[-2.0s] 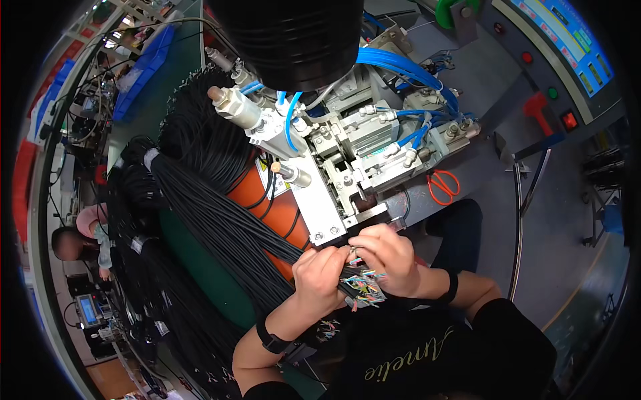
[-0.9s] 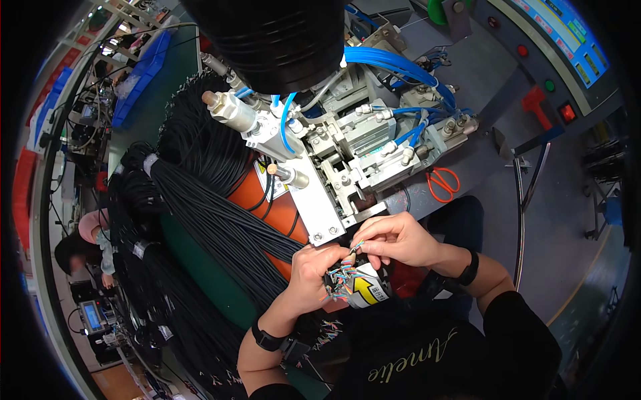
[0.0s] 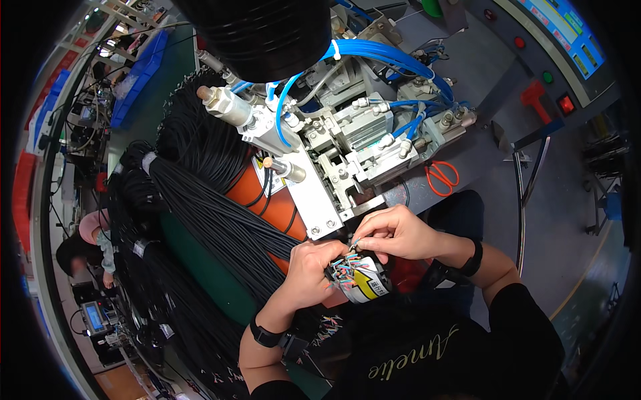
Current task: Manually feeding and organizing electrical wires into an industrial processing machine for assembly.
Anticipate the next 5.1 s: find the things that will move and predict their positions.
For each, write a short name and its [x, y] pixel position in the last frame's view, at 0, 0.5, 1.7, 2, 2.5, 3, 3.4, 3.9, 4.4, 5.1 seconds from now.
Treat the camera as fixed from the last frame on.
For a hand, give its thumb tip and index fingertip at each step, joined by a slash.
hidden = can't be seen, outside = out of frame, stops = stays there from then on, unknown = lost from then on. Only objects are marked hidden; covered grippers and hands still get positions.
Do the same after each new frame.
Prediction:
left hand: [350, 274]/[346, 256] [355, 278]/[346, 265] [352, 262]/[357, 237] [348, 262]/[355, 238] [322, 272]/[323, 249] [338, 273]/[334, 266] [353, 256]/[351, 249] [352, 256]/[347, 253] [351, 256]/[348, 255] [357, 261]/[349, 263]
right hand: [363, 247]/[355, 246] [365, 257]/[363, 252] [370, 242]/[375, 238] [366, 236]/[371, 232] [366, 234]/[370, 232] [351, 256]/[345, 245] [364, 243]/[355, 239] [359, 255]/[350, 238] [363, 245]/[351, 245] [361, 243]/[358, 240]

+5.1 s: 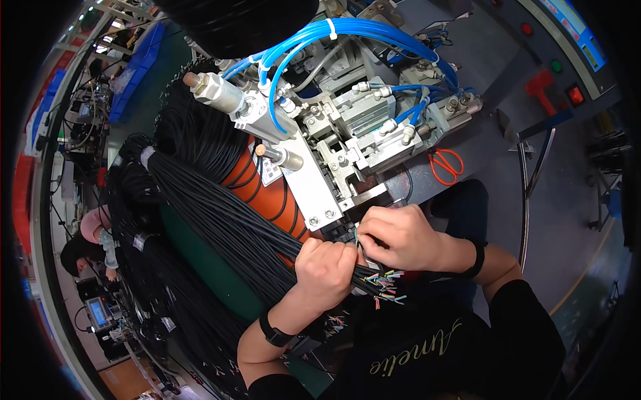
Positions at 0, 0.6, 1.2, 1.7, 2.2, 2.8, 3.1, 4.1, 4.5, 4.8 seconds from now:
bundle of black cables with colored wire ends: [242, 237] [242, 234] [241, 237] [241, 239] [241, 239] [242, 237] [241, 236] [233, 227] [234, 232] [236, 236]
left hand: [358, 251]/[350, 254] [359, 249]/[351, 251] [352, 257]/[349, 230] [357, 262]/[350, 225] [350, 262]/[358, 232] [346, 260]/[357, 228] [346, 259]/[358, 227] [322, 266]/[327, 242] [335, 260]/[334, 250] [345, 249]/[343, 242]
right hand: [362, 233]/[359, 229] [366, 239]/[357, 240] [369, 228]/[373, 224] [367, 230]/[369, 226] [367, 230]/[367, 224] [364, 225]/[364, 219] [367, 220]/[367, 216] [363, 226]/[367, 222] [354, 256]/[343, 245] [358, 240]/[349, 232]

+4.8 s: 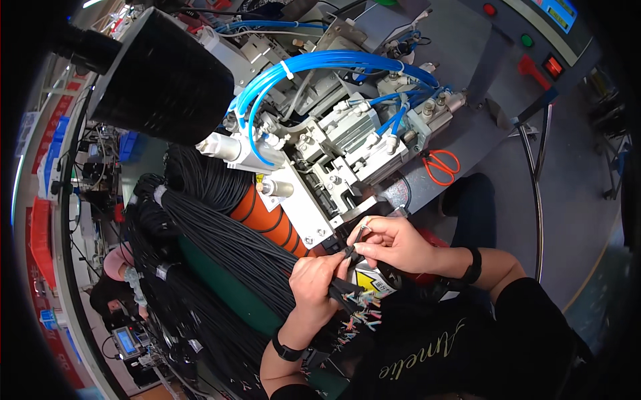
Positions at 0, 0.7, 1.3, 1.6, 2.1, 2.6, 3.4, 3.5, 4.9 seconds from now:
left hand: [349, 262]/[345, 255] [352, 255]/[348, 250] [352, 254]/[346, 256] [356, 256]/[349, 252] [362, 267]/[355, 259] [357, 264]/[353, 263] [361, 279]/[353, 244] [361, 280]/[353, 244] [340, 266]/[336, 252]
right hand: [359, 252]/[350, 245] [358, 252]/[349, 239] [361, 248]/[349, 245] [360, 244]/[351, 243] [365, 246]/[361, 242] [364, 251]/[361, 250] [370, 243]/[372, 238] [369, 243]/[373, 239] [362, 267]/[349, 260]

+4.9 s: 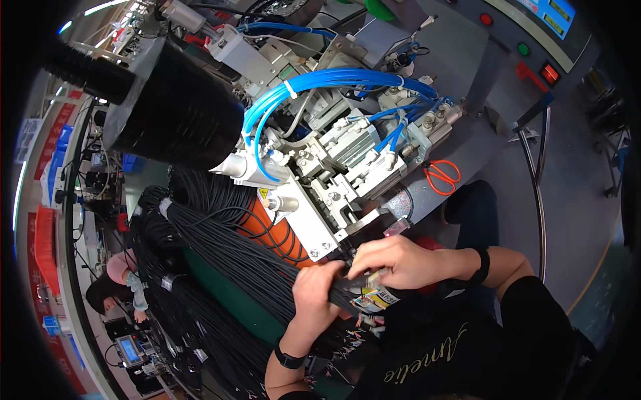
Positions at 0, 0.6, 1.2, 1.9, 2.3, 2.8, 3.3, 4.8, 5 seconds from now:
left hand: [342, 276]/[339, 263] [356, 274]/[350, 259] [362, 271]/[354, 264] [364, 275]/[354, 267] [361, 270]/[352, 269] [362, 276]/[354, 272] [361, 279]/[358, 261] [354, 280]/[356, 254] [337, 283]/[336, 263]
right hand: [365, 277]/[351, 270] [364, 246]/[355, 246] [365, 274]/[349, 258] [367, 259]/[352, 257] [366, 260]/[352, 252] [365, 258]/[354, 259] [371, 255]/[378, 252] [367, 248]/[370, 243] [369, 247]/[371, 244]

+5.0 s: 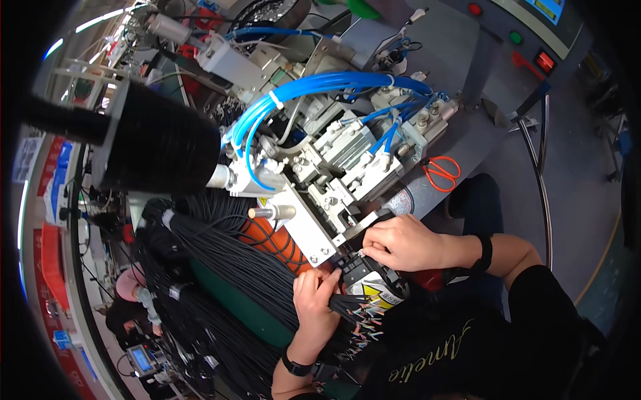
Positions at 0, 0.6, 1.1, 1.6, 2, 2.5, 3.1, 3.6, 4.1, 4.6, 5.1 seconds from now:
bundle of black cables with colored wire ends: [252, 270] [251, 271] [267, 278] [273, 283] [243, 277] [260, 278] stops
left hand: [340, 285]/[338, 266] [336, 299]/[334, 271] [182, 126]/[178, 113] [166, 168]/[162, 161] [337, 321]/[340, 293] [360, 292]/[353, 273] [365, 280]/[353, 263] [363, 275]/[356, 261] [366, 278]/[357, 260] [365, 280]/[356, 273] [373, 284]/[360, 274]
right hand: [371, 249]/[373, 245] [353, 316]/[330, 311] [351, 319]/[340, 309] [347, 326]/[335, 317] [362, 336]/[344, 333] [367, 271]/[356, 264] [370, 259]/[359, 253] [368, 259]/[358, 254] [369, 257]/[362, 258] [370, 266]/[364, 262] [370, 264]/[366, 267]

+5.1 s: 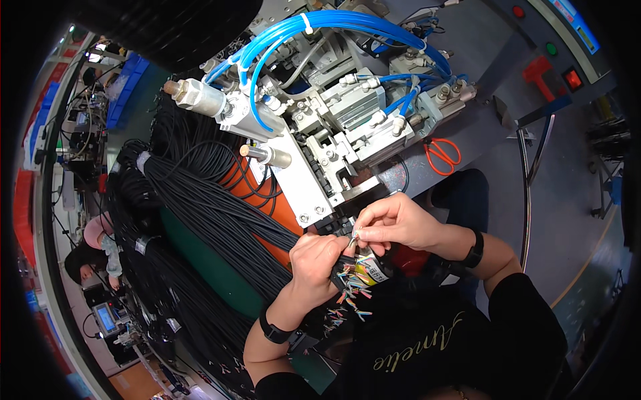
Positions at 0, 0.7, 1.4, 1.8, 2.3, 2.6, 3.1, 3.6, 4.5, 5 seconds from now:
bundle of black cables with colored wire ends: [237, 239] [238, 238] [237, 237] [237, 238] [236, 236] [238, 237] [233, 233] [226, 231] [229, 232] [234, 234]
left hand: [360, 257]/[348, 245] [353, 265]/[344, 227] [346, 259]/[351, 223] [343, 254]/[352, 219] [341, 253]/[351, 221] [342, 253]/[350, 221] [341, 252]/[350, 220] [319, 254]/[316, 234] [343, 235]/[341, 229] [351, 253]/[348, 229]
right hand: [361, 236]/[356, 238] [363, 223]/[364, 220] [363, 223]/[362, 218] [363, 221]/[366, 217] [364, 222]/[363, 216] [362, 220]/[360, 213] [363, 212]/[365, 207] [359, 232]/[354, 222] [355, 226]/[344, 220] [359, 225]/[348, 226]

